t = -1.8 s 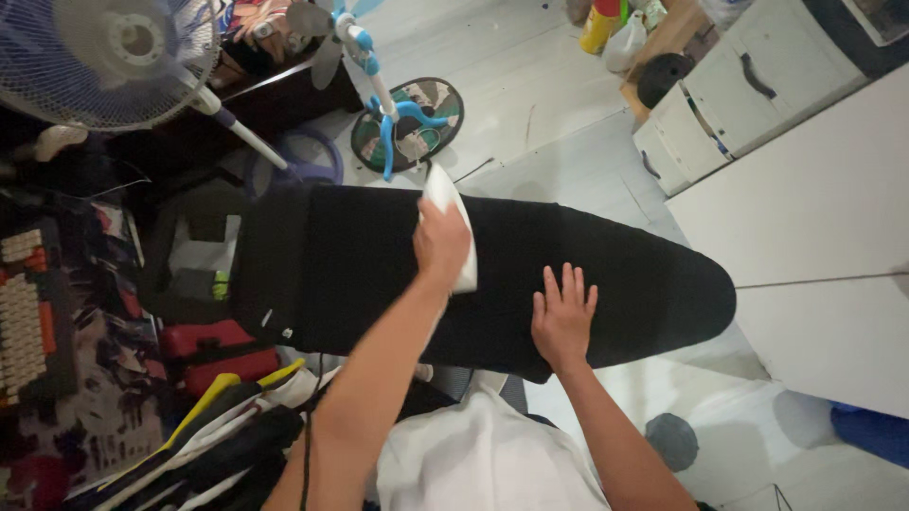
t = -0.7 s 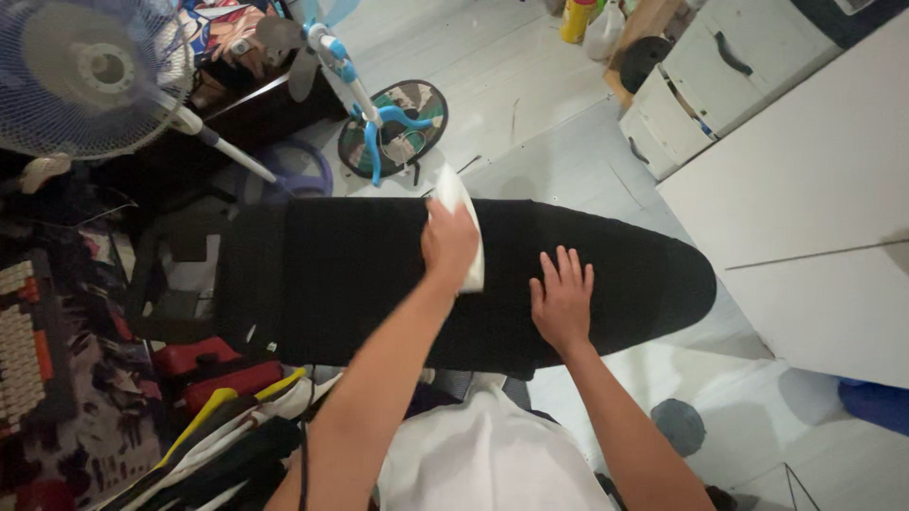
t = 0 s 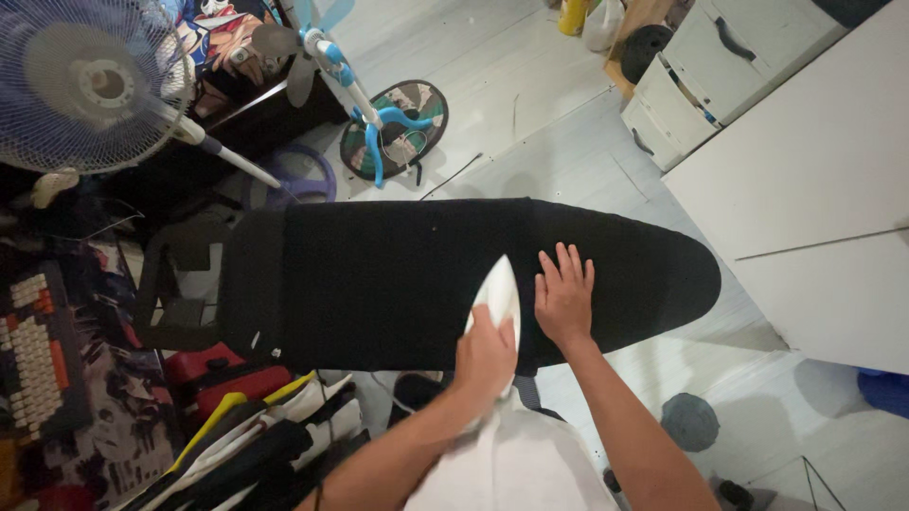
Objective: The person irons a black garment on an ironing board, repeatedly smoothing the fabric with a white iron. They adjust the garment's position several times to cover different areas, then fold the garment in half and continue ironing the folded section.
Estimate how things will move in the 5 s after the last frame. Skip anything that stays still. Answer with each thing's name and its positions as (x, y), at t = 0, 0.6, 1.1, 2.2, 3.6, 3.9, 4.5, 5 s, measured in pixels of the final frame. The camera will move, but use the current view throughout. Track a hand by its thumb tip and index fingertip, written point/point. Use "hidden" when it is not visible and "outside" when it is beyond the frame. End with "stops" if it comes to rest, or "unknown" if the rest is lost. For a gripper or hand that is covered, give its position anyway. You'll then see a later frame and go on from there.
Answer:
white clothes iron: (496, 324) (505, 231) (471, 304) (281, 228) (356, 224) (395, 315) (492, 240) (494, 276)
left hand: (510, 320)/(491, 319) (520, 205)/(499, 209) (488, 307)/(473, 301) (266, 200)/(257, 208) (349, 194)/(335, 199) (397, 303)/(379, 302) (506, 215)/(486, 218) (514, 263)/(493, 264)
right hand: (539, 277)/(544, 253) (548, 280)/(548, 257) (549, 269)/(554, 246) (418, 286)/(434, 250) (430, 281)/(447, 244) (482, 269)/(494, 240) (536, 273)/(542, 250) (550, 268)/(552, 246)

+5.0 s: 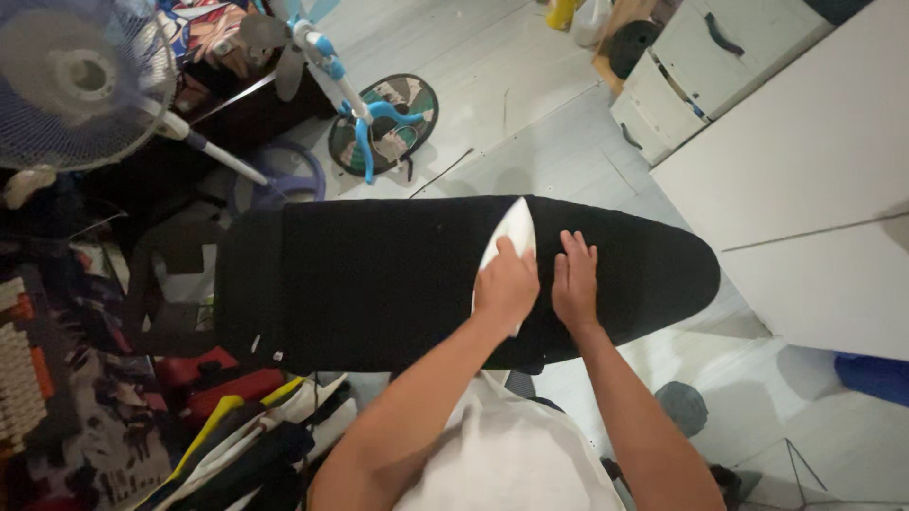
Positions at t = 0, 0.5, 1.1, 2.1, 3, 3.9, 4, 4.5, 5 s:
white clothes iron: (508, 264) (426, 294) (297, 289) (171, 286) (154, 285) stops
black garment: (412, 284) (412, 284) (412, 284) (412, 284) (425, 281) (435, 283) (429, 285) (421, 266) (432, 324)
left hand: (530, 251)/(508, 253) (438, 290)/(420, 285) (296, 272)/(283, 279) (172, 283)/(153, 285) (325, 305)/(303, 303) (334, 325)/(305, 316) (332, 328)/(308, 323) (262, 205)/(267, 206) (299, 387)/(300, 395)
right hand: (562, 257)/(564, 235) (483, 260)/(502, 227) (418, 270)/(431, 234) (409, 269)/(424, 232) (517, 274)/(549, 257) (525, 307)/(525, 312) (527, 312)/(528, 321) (561, 210)/(556, 201) (553, 389)/(554, 394)

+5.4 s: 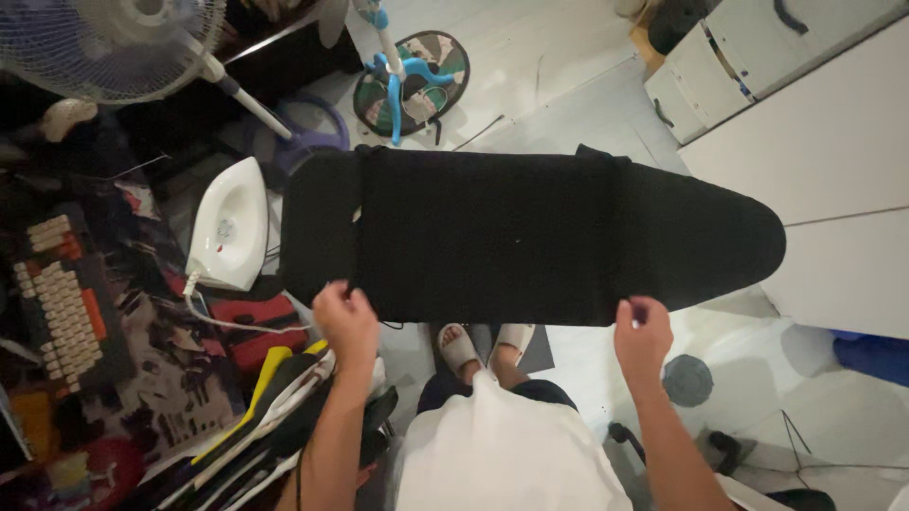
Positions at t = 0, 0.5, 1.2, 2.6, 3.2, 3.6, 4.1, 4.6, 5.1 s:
white clothes iron: (230, 229) (230, 229) (230, 229) (232, 210) (366, 267) (364, 230) (379, 179) (413, 267) (428, 164)
left hand: (354, 291)/(344, 285) (369, 186)/(355, 187) (340, 147)/(331, 156) (238, 198)/(204, 192) (368, 263)/(360, 271) (370, 214)/(361, 222) (386, 150)/(368, 163) (425, 256)/(411, 264) (434, 128)/(417, 142)
right hand: (625, 304)/(635, 301) (613, 209)/(628, 204) (620, 152)/(629, 146) (511, 269)/(523, 238) (506, 255)/(513, 228) (555, 247)/(567, 223) (557, 243)/(569, 218) (560, 247)/(573, 221) (565, 250)/(578, 224)

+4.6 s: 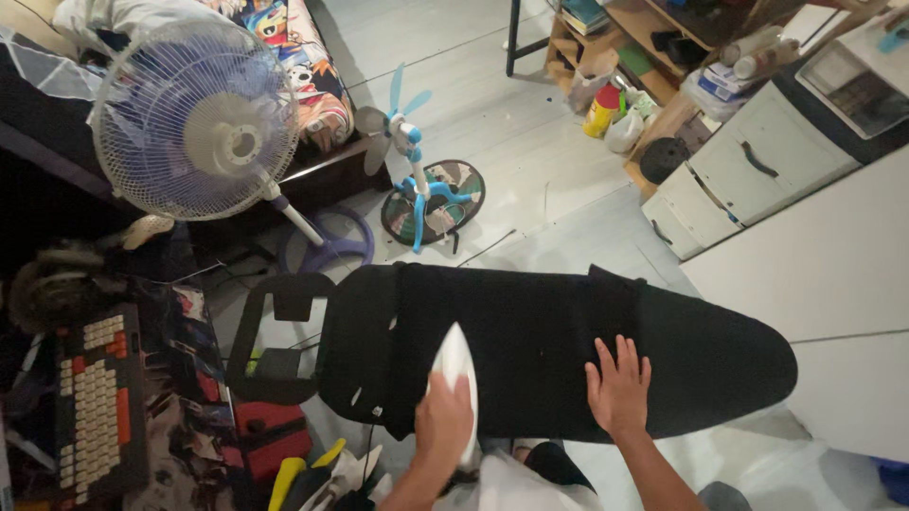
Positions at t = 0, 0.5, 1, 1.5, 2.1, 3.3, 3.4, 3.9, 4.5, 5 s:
white clothes iron: (453, 390) (467, 290) (475, 405) (486, 320) (499, 334) (521, 314) (535, 347) (559, 333) (587, 366) (608, 335)
left hand: (463, 378)/(448, 384) (474, 258)/(456, 268) (487, 390)/(468, 396) (493, 295)/(471, 300) (508, 311)/(487, 317) (527, 286)/(504, 292) (544, 325)/(521, 330) (569, 313)/(546, 316) (603, 354)/(577, 356) (636, 322)/(612, 326)
right hand: (591, 368)/(601, 342) (596, 370)/(606, 344) (591, 357)/(601, 331) (605, 355)/(613, 327) (603, 345)/(617, 317) (633, 295)/(626, 277) (635, 295)/(627, 277) (633, 292)/(629, 276) stops

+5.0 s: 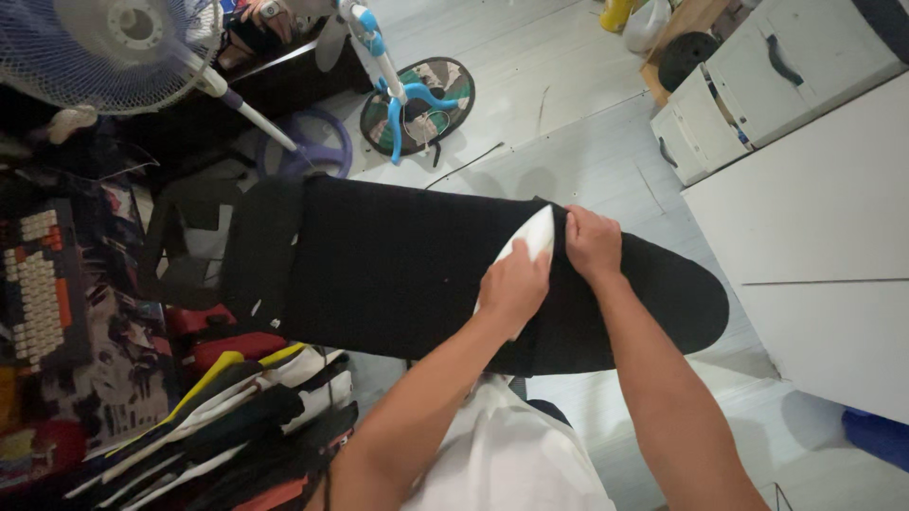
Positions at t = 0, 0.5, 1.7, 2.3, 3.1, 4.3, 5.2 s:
white clothes iron: (518, 264) (511, 273) (312, 216) (353, 320) (410, 235) (495, 287) (443, 278)
left hand: (546, 252)/(524, 255) (542, 266)/(524, 268) (301, 181)/(290, 192) (350, 315)/(341, 319) (416, 204)/(401, 211) (512, 284)/(490, 283) (464, 274)/(446, 276)
right hand: (569, 214)/(566, 209) (569, 211)/(567, 210) (447, 288)/(467, 255) (450, 291)/(470, 258) (472, 293)/(488, 261) (539, 286)/(558, 257) (532, 276)/(561, 247)

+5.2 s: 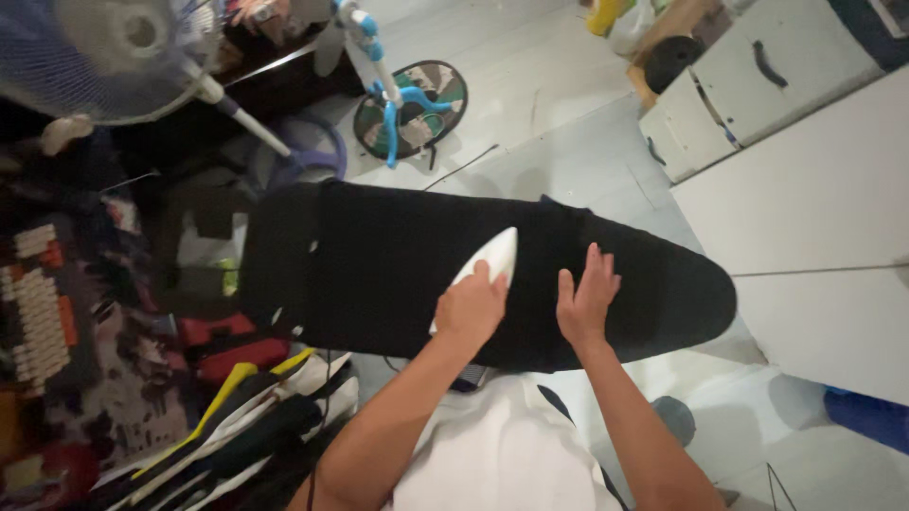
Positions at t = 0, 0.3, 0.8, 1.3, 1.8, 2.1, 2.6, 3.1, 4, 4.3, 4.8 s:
white clothes iron: (479, 280) (408, 274) (256, 260) (192, 246) (197, 271) stops
black garment: (440, 277) (440, 277) (440, 277) (440, 277) (440, 277) (440, 277) (440, 277) (463, 275) (443, 286) (460, 289) (451, 281)
left hand: (504, 275)/(484, 278) (414, 257)/(396, 262) (245, 237)/(233, 248) (181, 220)/(134, 211) (330, 319)/(308, 346) (337, 318)/(318, 345) (346, 305)/(317, 303) (363, 322)/(338, 321) (288, 315)/(307, 308) (345, 406)/(333, 404) (350, 303)/(328, 300)
right hand: (563, 275)/(589, 247) (460, 280)/(476, 241) (402, 279)/(414, 239) (480, 250)/(491, 229) (648, 304)/(683, 344) (649, 296)/(673, 313) (618, 281)/(671, 267) (552, 294)/(560, 302) (641, 306)/(640, 281) (565, 385)/(577, 384) (555, 336)/(586, 333)

